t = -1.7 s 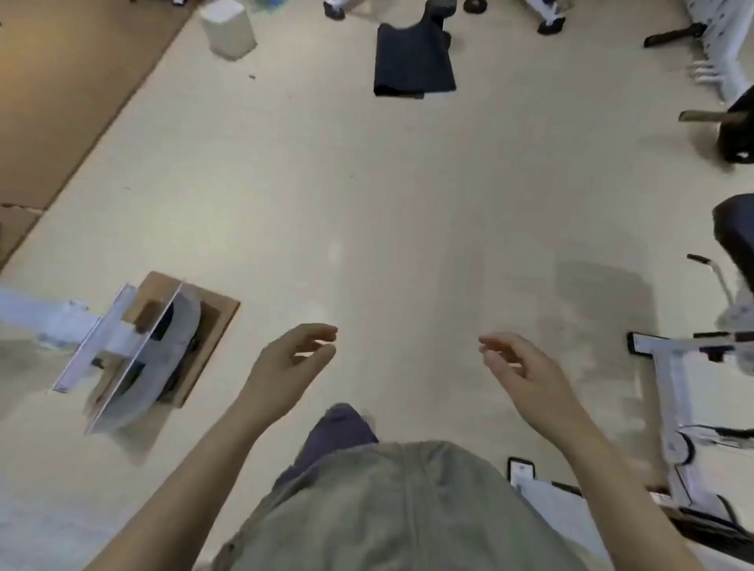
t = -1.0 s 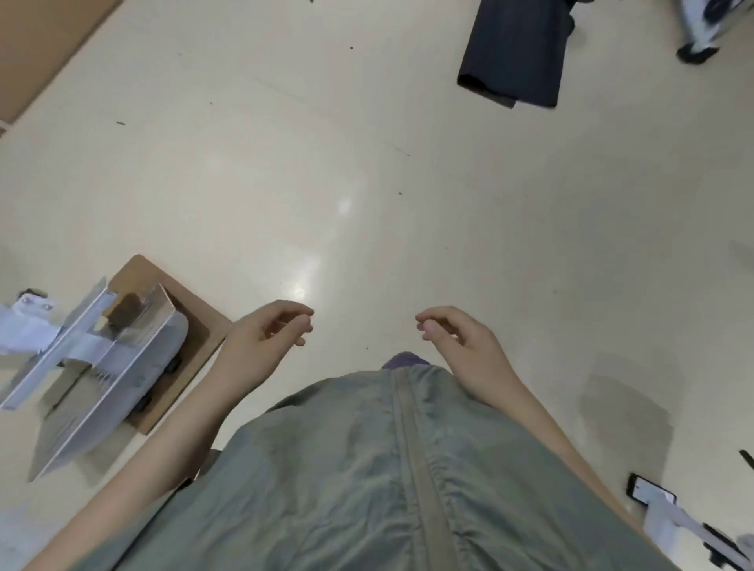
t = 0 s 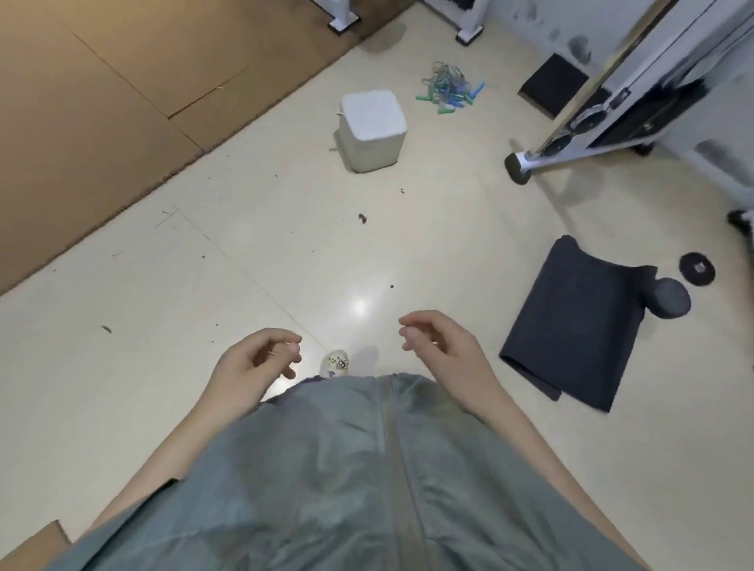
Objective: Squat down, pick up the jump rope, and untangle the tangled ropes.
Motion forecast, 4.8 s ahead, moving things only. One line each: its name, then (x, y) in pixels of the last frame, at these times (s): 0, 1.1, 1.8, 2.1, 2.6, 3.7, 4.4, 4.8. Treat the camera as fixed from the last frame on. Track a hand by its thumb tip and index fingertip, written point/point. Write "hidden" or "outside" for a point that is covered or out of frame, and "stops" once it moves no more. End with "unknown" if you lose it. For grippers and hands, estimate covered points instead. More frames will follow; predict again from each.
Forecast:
tangled bunch of jump ropes: (449, 88) (449, 88) (449, 88) (449, 88) (449, 88) (449, 88) (448, 92) (459, 43)
left hand: (292, 348)/(302, 344) outside outside outside outside outside/(488, 2) (450, 80)/(447, 80) (472, 12)/(470, 12)
right hand: (407, 331)/(400, 327) outside outside outside (486, 10)/(483, 10) (501, 5)/(499, 6) (454, 75)/(454, 78) (476, 11)/(475, 13)

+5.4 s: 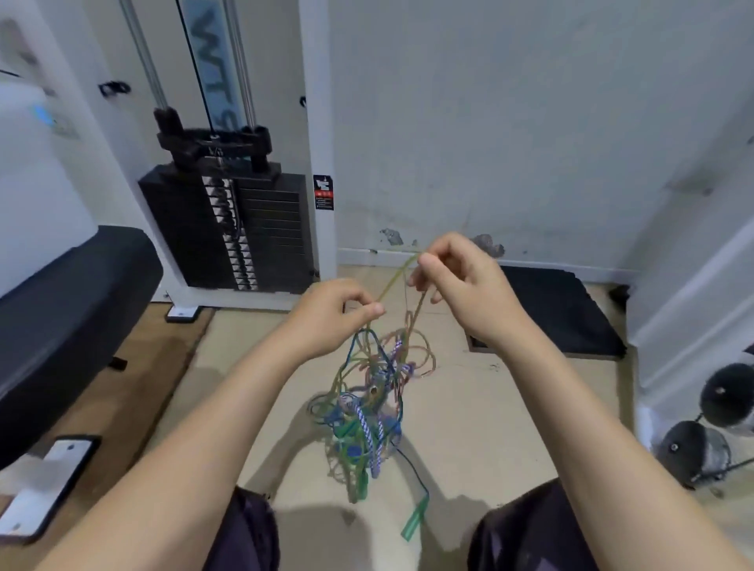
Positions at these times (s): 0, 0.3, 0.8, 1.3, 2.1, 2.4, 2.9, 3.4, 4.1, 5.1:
tangled bunch of jump ropes: (368, 414) (394, 442) (393, 454) (395, 465) (384, 474) stops
yellow jump rope with blue handles: (398, 280) (401, 296) (420, 316) (406, 311) (438, 309) (420, 314) (395, 327) (428, 328) (410, 339) (400, 337)
left hand: (380, 307)/(374, 315) (389, 270)/(395, 288) (417, 348)/(420, 354) (399, 279)/(411, 287) (428, 338)/(427, 335) (424, 331)/(425, 340) (406, 291)/(416, 299) (417, 367)/(425, 358) (405, 287)/(409, 293) (402, 319)/(398, 314)
right hand: (422, 258)/(427, 272) (405, 337)/(410, 342) (441, 265)/(435, 273) (416, 319)/(408, 311) (456, 284)/(452, 297) (455, 276)/(443, 285) (375, 364)/(371, 364) (429, 296)/(413, 304) (406, 343)/(405, 349) (406, 325)/(409, 323)

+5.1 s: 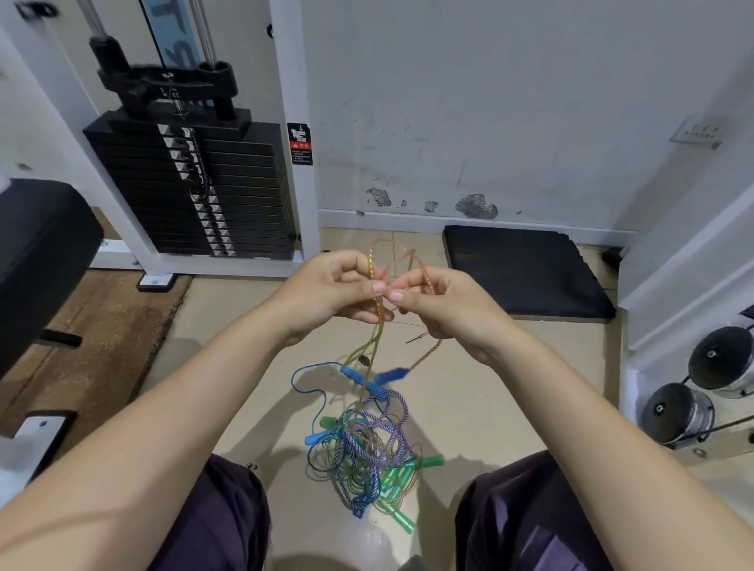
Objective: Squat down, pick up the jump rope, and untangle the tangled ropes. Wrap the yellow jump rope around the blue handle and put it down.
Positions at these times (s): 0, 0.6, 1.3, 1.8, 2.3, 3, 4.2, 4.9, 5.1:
tangled bunch of jump ropes: (368, 451) (368, 451) (375, 444) (370, 414) (367, 419) (365, 443) (355, 412) (364, 448) (364, 448)
yellow jump rope with blue handles: (383, 308) (389, 313) (400, 317) (398, 305) (393, 313) (399, 308) (396, 317) (380, 321) (391, 335)
left hand: (385, 287)/(380, 282) (375, 290)/(377, 274) (384, 269)/(388, 279) (391, 344)/(392, 342) (387, 265)/(381, 258) (381, 258)/(389, 262) (388, 352)/(393, 343) (389, 268)/(394, 279) (395, 277)/(389, 288)
right hand: (390, 295)/(393, 292) (393, 297)/(398, 299) (396, 310)/(390, 300) (420, 260)/(408, 264) (398, 302)/(395, 314) (393, 318)/(389, 312) (411, 271)/(403, 277) (381, 309)/(379, 309) (384, 298)/(390, 308)

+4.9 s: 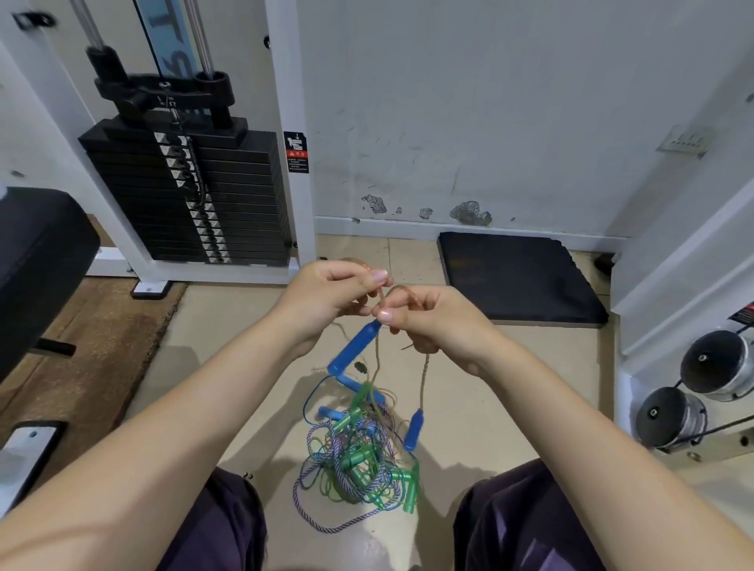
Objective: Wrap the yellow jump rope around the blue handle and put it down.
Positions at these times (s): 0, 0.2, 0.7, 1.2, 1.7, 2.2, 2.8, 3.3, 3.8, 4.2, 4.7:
yellow jump rope with blue handles: (377, 327) (388, 342) (397, 339) (378, 323) (372, 325) (377, 316) (381, 321) (346, 239) (349, 256) (354, 250) (368, 262)
left hand: (386, 275)/(391, 286) (392, 284)/(386, 294) (411, 346)/(412, 358) (395, 330)/(390, 340) (394, 320)/(402, 330) (390, 322)/(398, 325) (401, 327)/(403, 327) (352, 246)/(362, 264) (356, 261)/(359, 276) (359, 255)/(364, 273) (375, 266)/(377, 287)
right hand: (378, 316)/(377, 316) (381, 305)/(387, 314) (412, 283)/(403, 289) (424, 292)/(462, 303) (409, 305)/(415, 304) (402, 305)/(404, 299) (403, 296)/(405, 303) (424, 280)/(435, 281) (422, 277)/(413, 288) (435, 272)/(421, 291) (398, 296)/(387, 307)

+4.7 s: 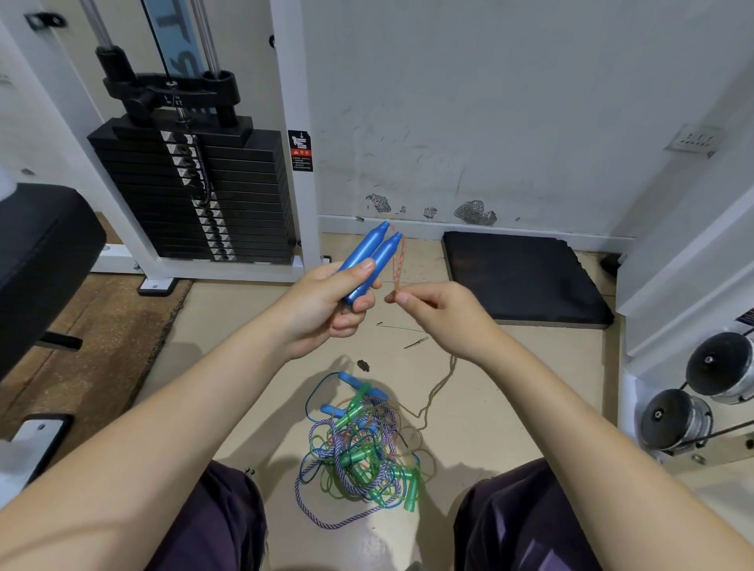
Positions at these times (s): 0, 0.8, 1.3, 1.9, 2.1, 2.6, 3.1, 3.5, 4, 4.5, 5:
yellow jump rope with blue handles: (369, 259) (395, 337) (392, 308) (393, 311) (396, 305) (396, 303) (386, 263) (361, 252) (384, 325) (394, 338) (383, 269)
left hand: (375, 263)/(378, 284) (397, 348)/(387, 363) (379, 295)/(384, 308) (399, 299)/(399, 311) (392, 303)/(397, 311) (393, 304)/(396, 312) (378, 273)/(385, 288) (352, 258)/(358, 266) (381, 325)/(381, 333) (388, 336)/(387, 348) (370, 275)/(380, 281)
right hand: (398, 294)/(388, 304) (385, 314)/(403, 308) (402, 303)/(391, 287) (394, 327)/(380, 292) (403, 297)/(399, 277) (395, 290)/(394, 288) (394, 278)/(383, 277) (373, 315)/(379, 315) (392, 310)/(387, 304) (387, 311)/(392, 311) (395, 287)/(381, 274)

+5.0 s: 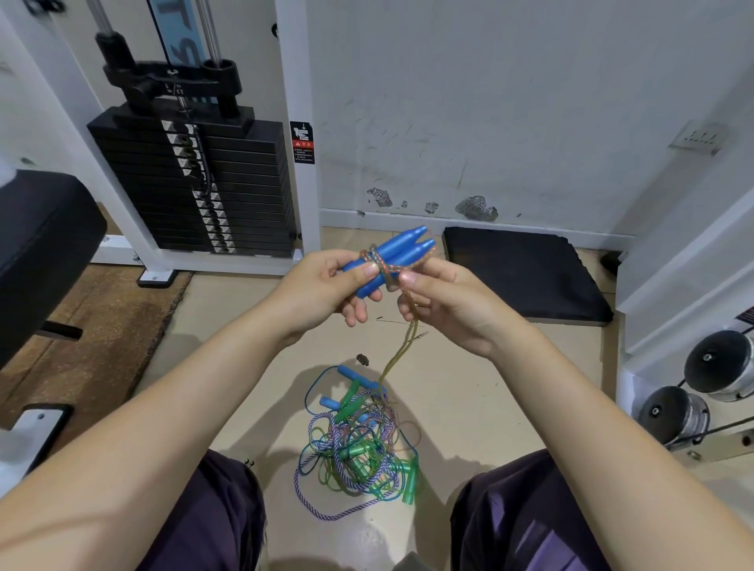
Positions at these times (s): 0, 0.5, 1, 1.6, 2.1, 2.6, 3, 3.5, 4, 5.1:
yellow jump rope with blue handles: (386, 261) (364, 259) (399, 312) (384, 252) (362, 257) (393, 305) (356, 248) (395, 247) (383, 292) (400, 338)
left hand: (373, 267)/(383, 274) (353, 263)/(346, 260) (386, 313)/(388, 303) (370, 255)/(369, 261) (351, 258)/(339, 255) (381, 305)/(377, 295) (343, 250)/(339, 256) (378, 257)/(380, 258) (375, 295)/(367, 285) (410, 338)/(393, 353)
right hand: (398, 280)/(384, 267) (375, 305)/(393, 303) (396, 291)/(420, 280) (393, 274)/(387, 258) (377, 300)/(368, 297) (399, 285)/(404, 286) (401, 282)/(404, 304) (394, 289)/(390, 305) (390, 291)/(406, 292) (388, 300)/(413, 292)

